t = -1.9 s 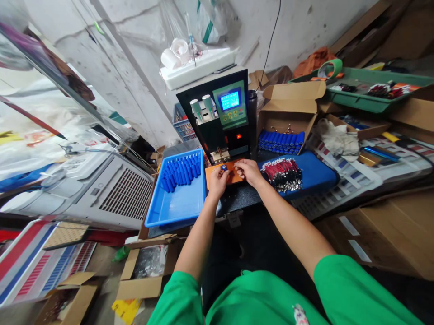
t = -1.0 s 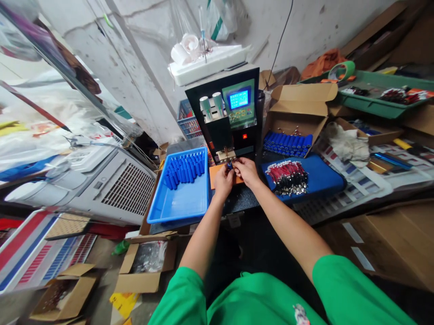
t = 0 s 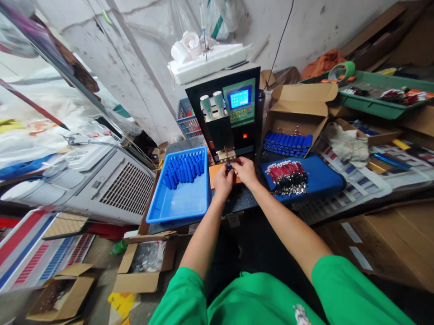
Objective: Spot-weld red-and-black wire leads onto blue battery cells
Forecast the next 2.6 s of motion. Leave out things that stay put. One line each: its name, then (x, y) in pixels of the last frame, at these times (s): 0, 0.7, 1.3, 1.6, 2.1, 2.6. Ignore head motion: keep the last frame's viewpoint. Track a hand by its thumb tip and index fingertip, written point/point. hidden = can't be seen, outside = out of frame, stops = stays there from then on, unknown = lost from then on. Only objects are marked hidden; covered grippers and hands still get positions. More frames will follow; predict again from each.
blue battery cell: (229, 167) (229, 167) (231, 173) (257, 155) (302, 136) (303, 138)
red-and-black wire lead: (233, 163) (233, 164) (238, 168) (262, 154) (305, 132) hidden
right hand: (231, 161)/(232, 165) (232, 162)/(233, 165) (232, 168)/(234, 173) (258, 153)/(255, 153) (301, 141)/(300, 134) (303, 142)/(303, 135)

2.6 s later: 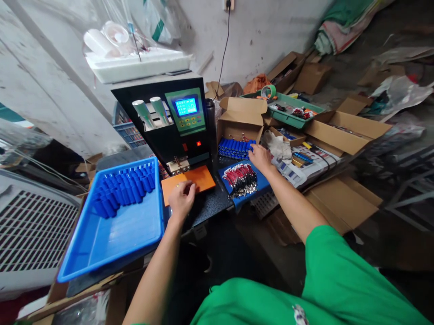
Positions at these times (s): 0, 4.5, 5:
left hand: (194, 184)/(192, 183) (85, 284)/(82, 291) outside

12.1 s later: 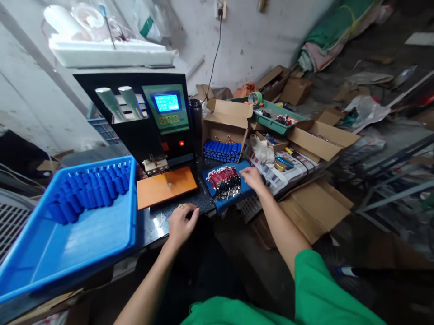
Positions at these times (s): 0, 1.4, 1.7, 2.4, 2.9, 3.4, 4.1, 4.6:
red-and-black wire lead: hidden (226, 172) (194, 205) (173, 212) (174, 222) (176, 192) (178, 188) (179, 186)
blue battery cell: hidden hidden hidden hidden hidden hidden (96, 206) (152, 191)
left hand: (198, 208)/(197, 212) (192, 212)/(193, 212) (193, 215)/(192, 211) (164, 223)/(167, 224) (169, 226)/(166, 233) (108, 217)/(101, 206) (104, 212)/(102, 205) (159, 192)/(153, 185)

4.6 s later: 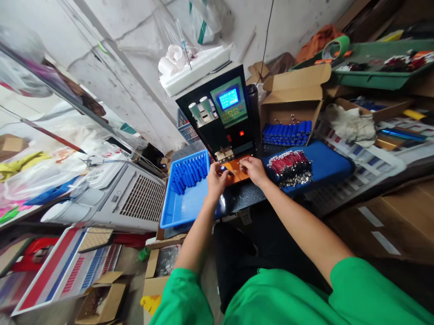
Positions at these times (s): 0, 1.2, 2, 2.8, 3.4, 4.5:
red-and-black wire lead: (242, 164) (235, 160) (234, 161) (234, 160) (238, 166) (236, 172)
blue battery cell: (222, 169) (230, 165) (229, 166) (229, 166) (232, 165) (233, 165)
left hand: (227, 170)/(223, 164) (235, 166)/(235, 162) (234, 167)/(233, 163) (234, 167)/(233, 163) (232, 167)/(229, 162) (236, 178)/(237, 180)
right hand: (239, 160)/(242, 163) (232, 159)/(233, 162) (231, 160)/(232, 162) (231, 160)/(232, 162) (233, 161)/(240, 167) (235, 161)/(239, 166)

